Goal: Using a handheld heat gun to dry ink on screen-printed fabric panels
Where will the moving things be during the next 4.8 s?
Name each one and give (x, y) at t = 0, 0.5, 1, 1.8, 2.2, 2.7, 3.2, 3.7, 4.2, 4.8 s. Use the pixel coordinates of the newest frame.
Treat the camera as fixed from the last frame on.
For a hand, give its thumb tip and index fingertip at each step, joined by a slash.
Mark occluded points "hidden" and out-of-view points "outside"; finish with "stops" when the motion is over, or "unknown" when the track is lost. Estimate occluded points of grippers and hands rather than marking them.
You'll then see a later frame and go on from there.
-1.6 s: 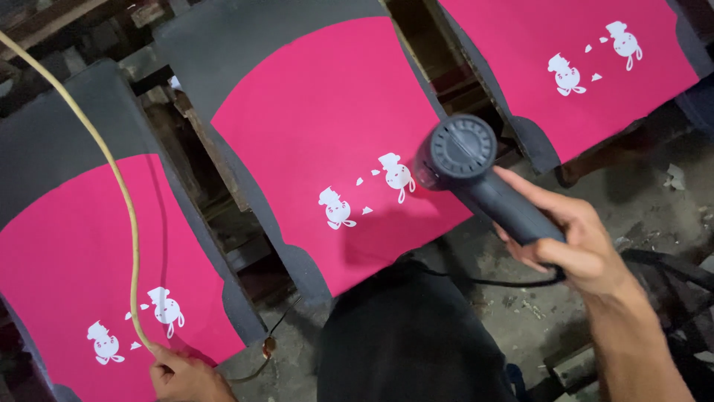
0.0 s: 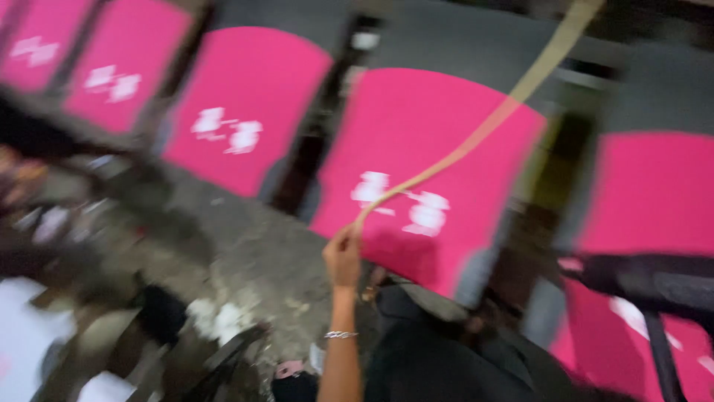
black heat gun: hidden hidden hidden (364, 126) (507, 234) (491, 229) (508, 270) (492, 253) (512, 239) (524, 274)
yellow extension cord: (474, 140) (88, 142) outside (209, 143) (319, 124) (325, 128) (323, 127) (319, 127) (319, 126) (307, 125)
left hand: (357, 230)/(355, 225) (55, 200)/(59, 195) outside (176, 252)/(180, 249) (243, 209)/(243, 204) (247, 206)/(252, 205) (248, 205)/(249, 201) (245, 201)/(253, 204) (244, 204)/(251, 212) (233, 200)/(242, 215)

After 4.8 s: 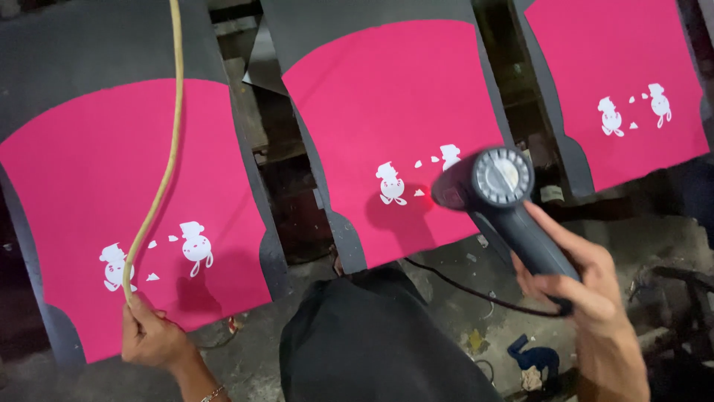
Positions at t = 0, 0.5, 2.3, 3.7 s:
black heat gun: (505, 207) (485, 183) (501, 167) (502, 147)
yellow extension cord: (173, 156) (165, 160) (125, 114) (123, 135)
left hand: (129, 297)/(154, 306) (127, 300)/(152, 309) (107, 300)/(86, 277) (92, 306)/(131, 318)
right hand: (538, 287)/(525, 203) (519, 252)/(509, 172) (524, 236)/(522, 159) (534, 216)/(526, 142)

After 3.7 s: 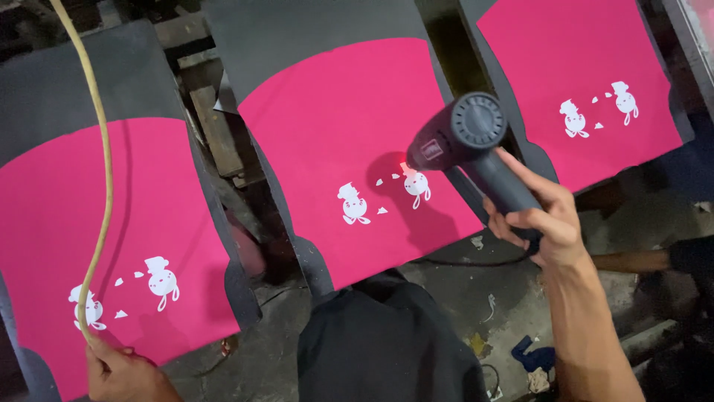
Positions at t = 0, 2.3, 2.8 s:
black heat gun: (474, 153) (247, 263) (264, 249)
yellow extension cord: (108, 168) (28, 209) outside
left hand: (87, 337)/(126, 346) outside outside
right hand: (511, 221)/(498, 147) (284, 337)/(275, 255) (293, 321)/(286, 240)

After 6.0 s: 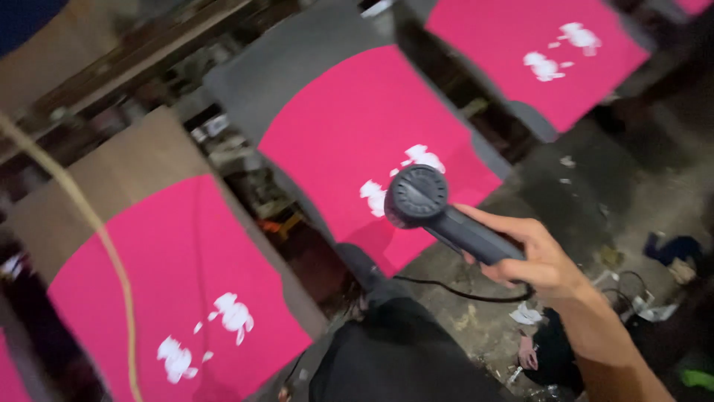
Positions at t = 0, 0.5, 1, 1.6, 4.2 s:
black heat gun: (437, 214) (429, 181) (447, 162) (479, 184) (491, 135)
yellow extension cord: hidden (113, 241) (113, 258) (108, 295) hidden
right hand: (487, 274)/(458, 205) (476, 241)/(447, 173) (493, 218)/(460, 150) (535, 246)/(494, 173) (537, 200)/(510, 131)

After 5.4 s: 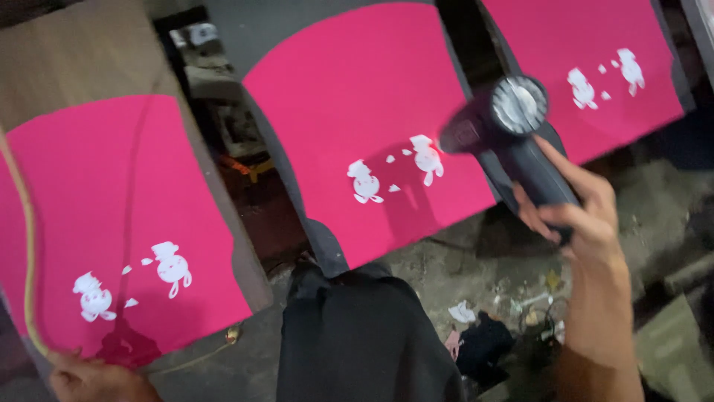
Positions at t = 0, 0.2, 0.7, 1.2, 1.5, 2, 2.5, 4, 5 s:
black heat gun: (515, 140) (479, 201) (508, 170) (385, 173) (334, 197) (322, 215) (324, 199) (345, 235) (346, 261)
yellow extension cord: (31, 240) (45, 202) (167, 172) (133, 195) (29, 216) outside outside outside outside
left hand: (54, 355)/(82, 354) (70, 348)/(104, 358) (177, 306)/(195, 311) (107, 369)/(132, 358) outside/(22, 395) outside/(4, 378) outside/(9, 379) outside outside
right hand: (542, 216)/(539, 133) (539, 268)/(507, 193) (575, 229)/(529, 161) (442, 243)/(414, 163) (377, 275)/(357, 187) (361, 299)/(347, 205) (351, 285)/(346, 190) (362, 327)/(370, 229) (367, 355)/(378, 253)

